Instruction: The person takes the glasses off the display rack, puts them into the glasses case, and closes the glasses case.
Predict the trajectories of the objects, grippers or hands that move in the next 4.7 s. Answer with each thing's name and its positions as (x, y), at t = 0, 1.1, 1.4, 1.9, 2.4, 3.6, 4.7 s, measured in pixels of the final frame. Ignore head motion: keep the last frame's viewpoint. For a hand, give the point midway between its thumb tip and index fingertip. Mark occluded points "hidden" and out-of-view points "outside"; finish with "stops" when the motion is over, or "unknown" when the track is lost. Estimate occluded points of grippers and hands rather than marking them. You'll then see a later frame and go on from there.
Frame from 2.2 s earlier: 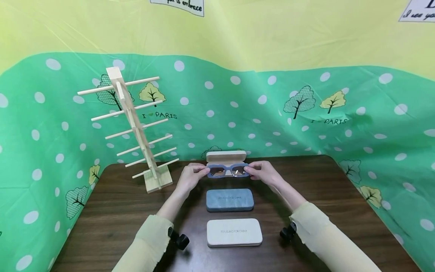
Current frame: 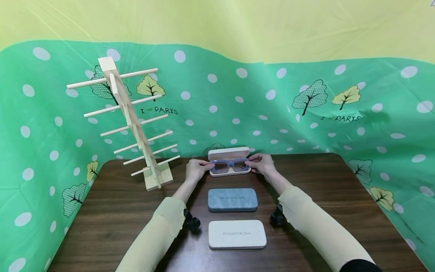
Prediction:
left hand: (219, 165) (217, 156) (216, 152) (218, 153) (218, 153) (220, 156) (219, 157)
right hand: (254, 162) (254, 153) (254, 151) (252, 152) (251, 154) stops

